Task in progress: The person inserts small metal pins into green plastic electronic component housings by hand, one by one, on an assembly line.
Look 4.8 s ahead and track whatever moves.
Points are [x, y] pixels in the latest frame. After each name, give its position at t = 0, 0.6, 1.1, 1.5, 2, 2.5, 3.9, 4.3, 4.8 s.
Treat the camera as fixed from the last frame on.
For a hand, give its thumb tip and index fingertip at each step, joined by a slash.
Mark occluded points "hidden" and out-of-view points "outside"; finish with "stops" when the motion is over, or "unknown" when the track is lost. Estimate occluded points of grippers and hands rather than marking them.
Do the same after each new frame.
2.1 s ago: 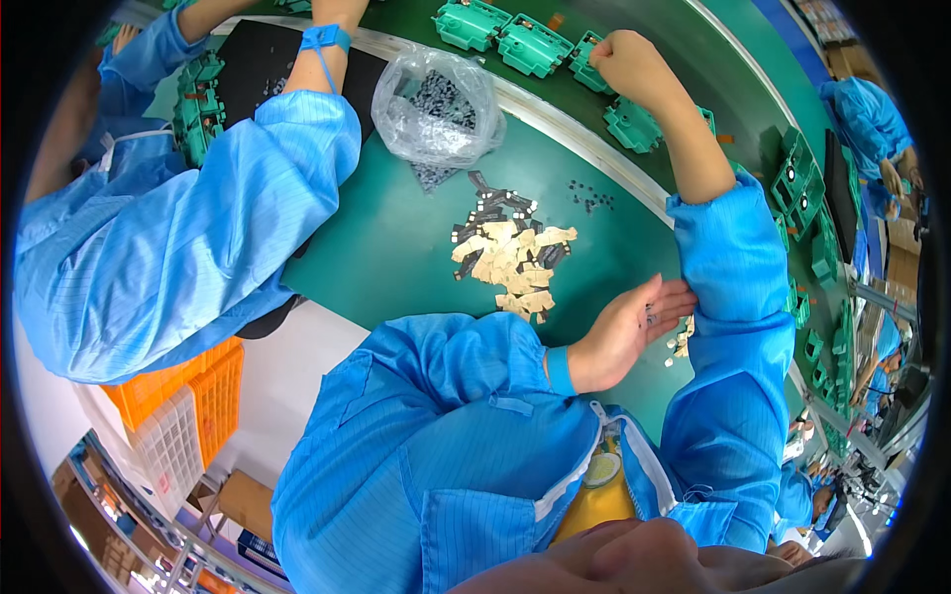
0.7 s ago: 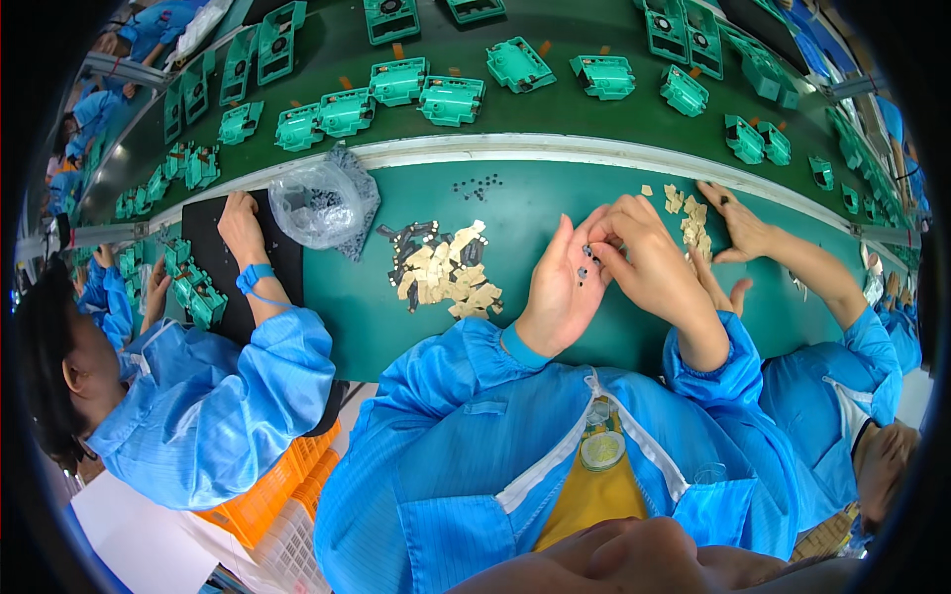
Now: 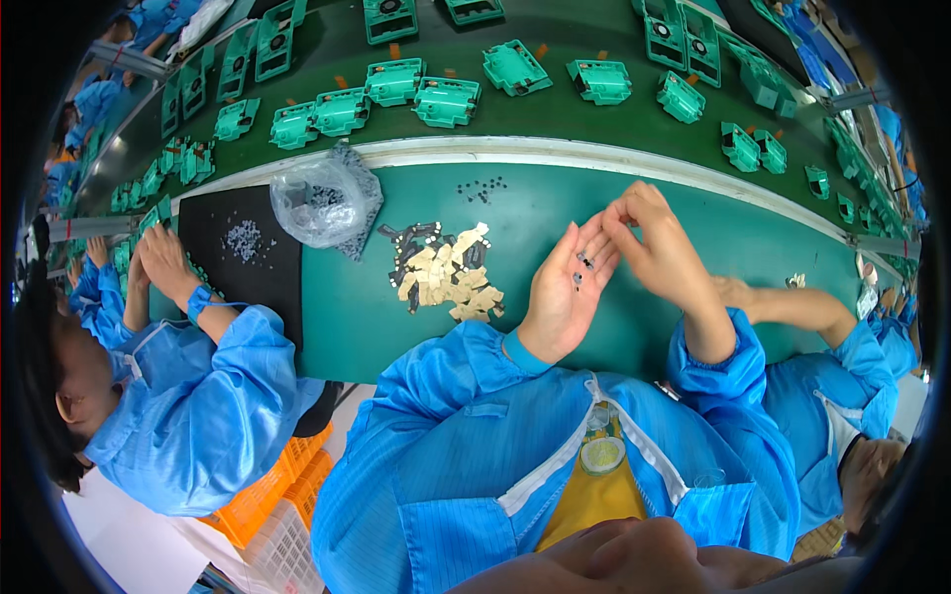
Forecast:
green plastic housing: [516, 68] [497, 65] [493, 84] [492, 92] [492, 92] [492, 92] [492, 92] [492, 92] [592, 82]
green plastic housing: [600, 82] [600, 82] [600, 82] [600, 82] [600, 82] [600, 82] [600, 82] [536, 68] [642, 103]
right hand: [615, 224]/[617, 222] [525, 88]/[530, 88] [495, 85]/[502, 84] [535, 81]/[537, 80] [519, 85]/[526, 85] [512, 84]/[516, 83] [494, 85]/[495, 85] [499, 82]/[502, 55] [564, 84]/[594, 63]

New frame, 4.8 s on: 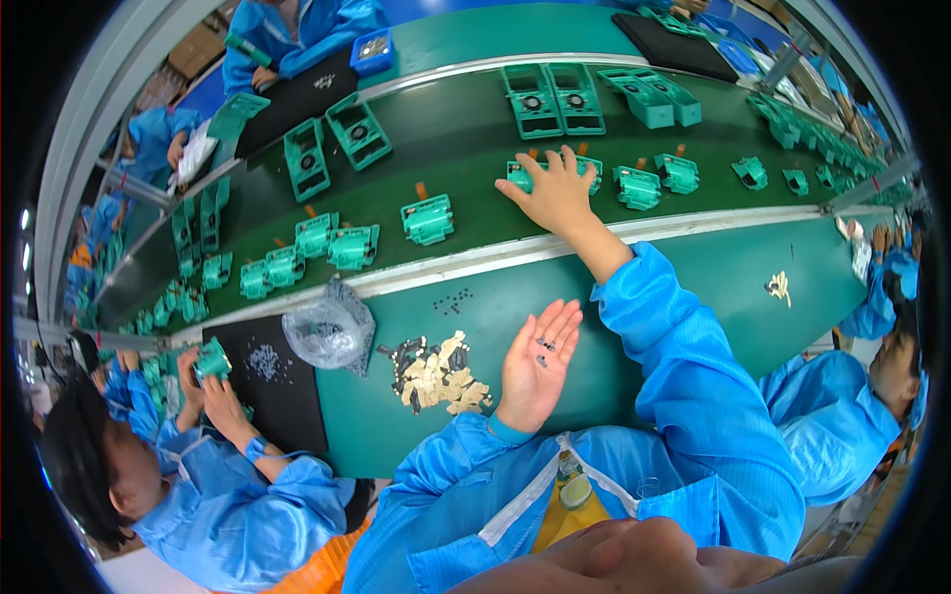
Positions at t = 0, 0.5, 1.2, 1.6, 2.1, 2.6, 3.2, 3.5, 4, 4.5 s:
bunch of small metal pins: [544, 350] [551, 343] [566, 350] [557, 350] [558, 350] [559, 350] [559, 351] [559, 351] [559, 349] [550, 344]
green plastic housing: [581, 175] [569, 176] [556, 178] stops
left hand: [531, 316]/[561, 304] [521, 307]/[566, 290] [530, 309]/[591, 297] [527, 311]/[575, 298] [533, 312]/[580, 297] [535, 311]/[583, 296] [536, 311]/[584, 296] [537, 311]/[585, 297] [536, 310]/[584, 296] [519, 309]/[561, 288]
right hand: [505, 186]/[527, 156] [571, 207]/[580, 168] [592, 344]/[590, 339] [577, 238]/[580, 236] [541, 186]/[545, 183] [536, 187]/[541, 186] [527, 189]/[534, 188] [528, 187]/[534, 189] [515, 184]/[520, 186] [571, 279]/[574, 270]

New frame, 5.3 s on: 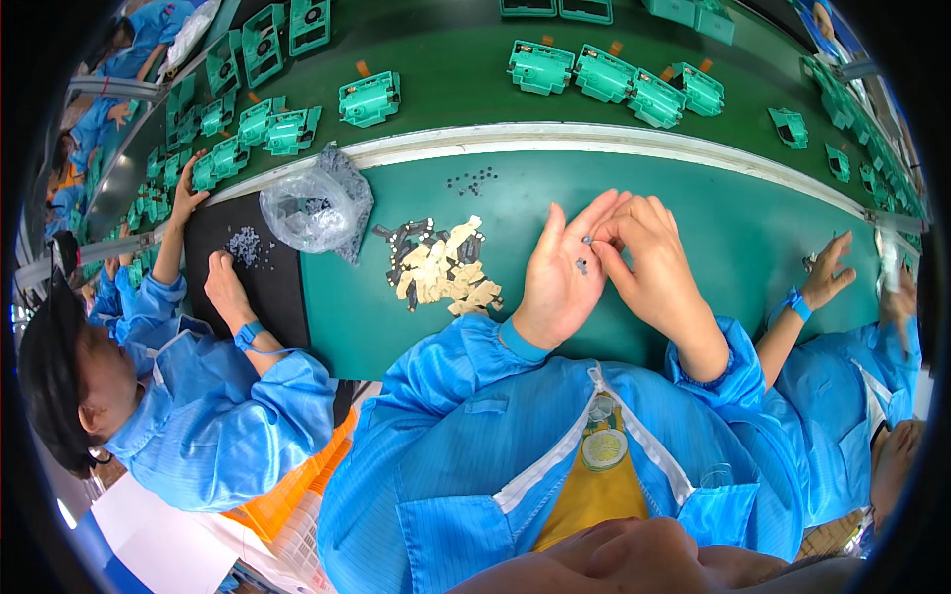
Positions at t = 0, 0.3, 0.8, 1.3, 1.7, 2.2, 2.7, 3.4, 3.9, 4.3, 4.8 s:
left hand: [550, 202]/[618, 195] [549, 204]/[609, 196] [538, 204]/[600, 190] [540, 204]/[599, 189] [547, 207]/[594, 196] [557, 209]/[606, 203] [559, 209]/[608, 202] [559, 208]/[605, 201] [550, 209]/[599, 192] [558, 206]/[624, 199] [565, 206]/[632, 201]
right hand: [604, 248]/[610, 244] [602, 241]/[603, 237] [597, 242]/[601, 234] [589, 241]/[589, 236] [586, 107]/[598, 105] [572, 69]/[582, 70] [565, 67]/[570, 66] [529, 95]/[534, 93] [559, 176]/[561, 163] [610, 246]/[615, 236] [617, 257]/[620, 248]

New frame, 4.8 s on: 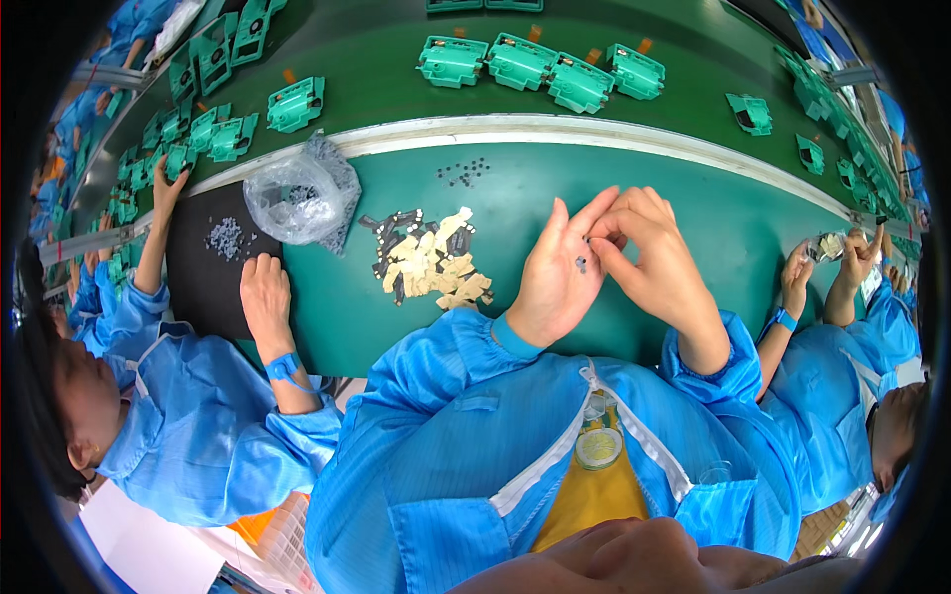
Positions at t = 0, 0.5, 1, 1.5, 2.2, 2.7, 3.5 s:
green plastic housing: [522, 62] [522, 62] [522, 62] [522, 62] [522, 62] [464, 65] [500, 61]
left hand: [554, 200]/[617, 194] [547, 205]/[605, 206] [553, 202]/[597, 197] [568, 203]/[613, 195] [567, 206]/[612, 195] [563, 206]/[607, 196] [569, 208]/[623, 203]
right hand: [605, 249]/[608, 241] [590, 260]/[595, 256] [624, 224]/[623, 214] [634, 211]/[634, 205] [543, 74]/[545, 76] [490, 103]/[488, 98] [505, 57]/[508, 53]

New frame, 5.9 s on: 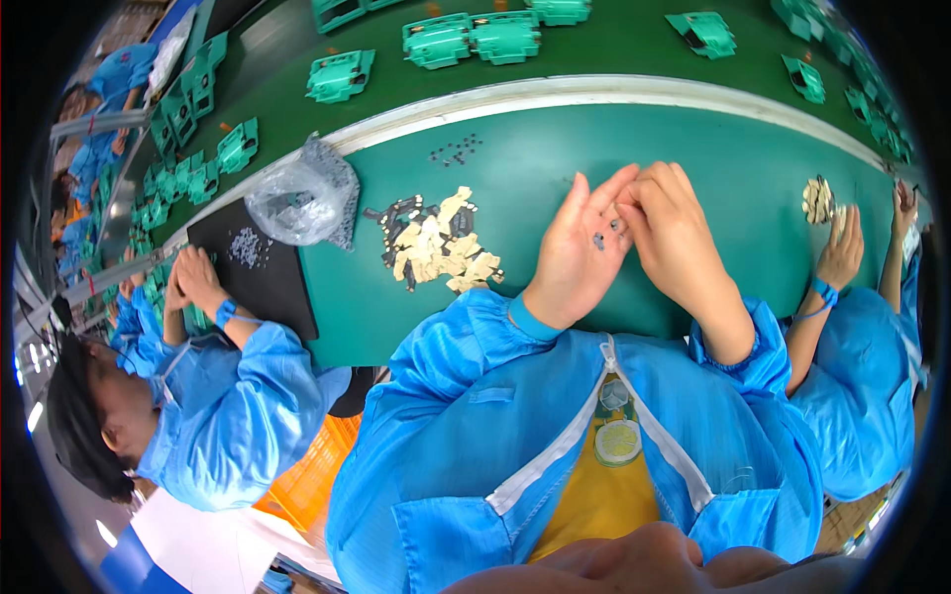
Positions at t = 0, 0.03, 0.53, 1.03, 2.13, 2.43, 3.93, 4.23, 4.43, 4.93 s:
bunch of small metal pins: [605, 235] [604, 235] [597, 231] [599, 231] [593, 230] [586, 224] hidden hidden hidden hidden
left hand: [571, 171]/[635, 169] [572, 171]/[635, 169] [572, 172]/[632, 162] [573, 170]/[638, 163] [567, 170]/[627, 163] [565, 167]/[614, 157] [596, 180]/[619, 174] [598, 181]/[621, 177] [602, 182]/[622, 177] [606, 181]/[634, 178]
right hand: [627, 202]/[633, 199] [627, 199]/[632, 196] [498, 31]/[505, 30] [495, 36]/[501, 32] [472, 41]/[482, 39] [467, 49]/[472, 35] [620, 176]/[624, 170] [625, 184]/[626, 174] [632, 186]/[631, 173] [629, 163]/[630, 160]

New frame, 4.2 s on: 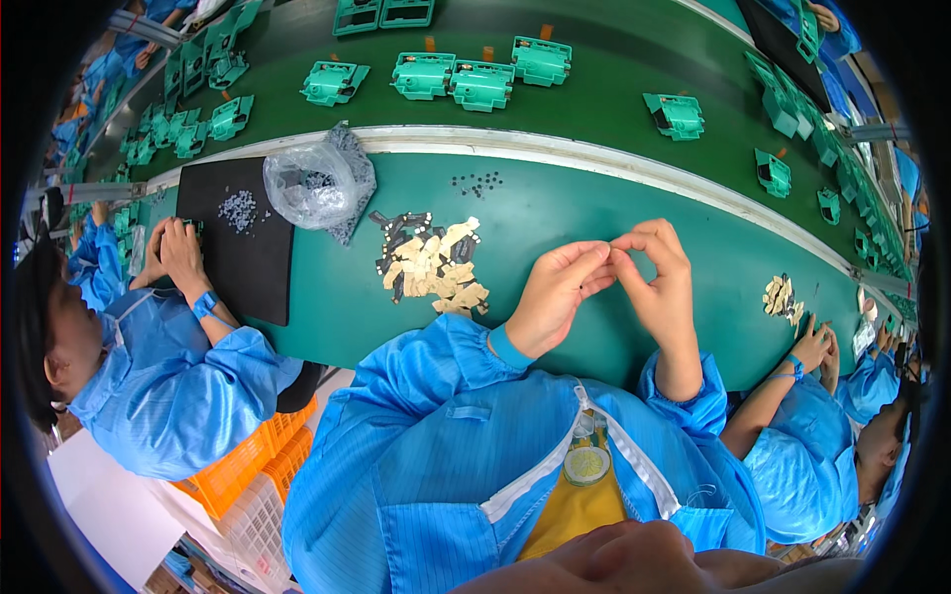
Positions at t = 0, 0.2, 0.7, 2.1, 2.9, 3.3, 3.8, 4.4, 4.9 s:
bunch of small metal pins: hidden hidden hidden hidden hidden [573, 277] [592, 291] stops
left hand: [596, 247]/[616, 248] [600, 249]/[617, 249] [603, 249]/[627, 252] [626, 265]/[657, 273] [626, 265]/[656, 275] [571, 226]/[617, 224] [566, 225]/[633, 234] stops
right hand: [620, 255]/[622, 247] [625, 258]/[628, 247] [627, 238]/[629, 235] [514, 56]/[521, 58] [499, 52]/[503, 47] [551, 85]/[556, 72] [624, 292]/[632, 284] [622, 294]/[628, 287] [624, 301]/[627, 292]

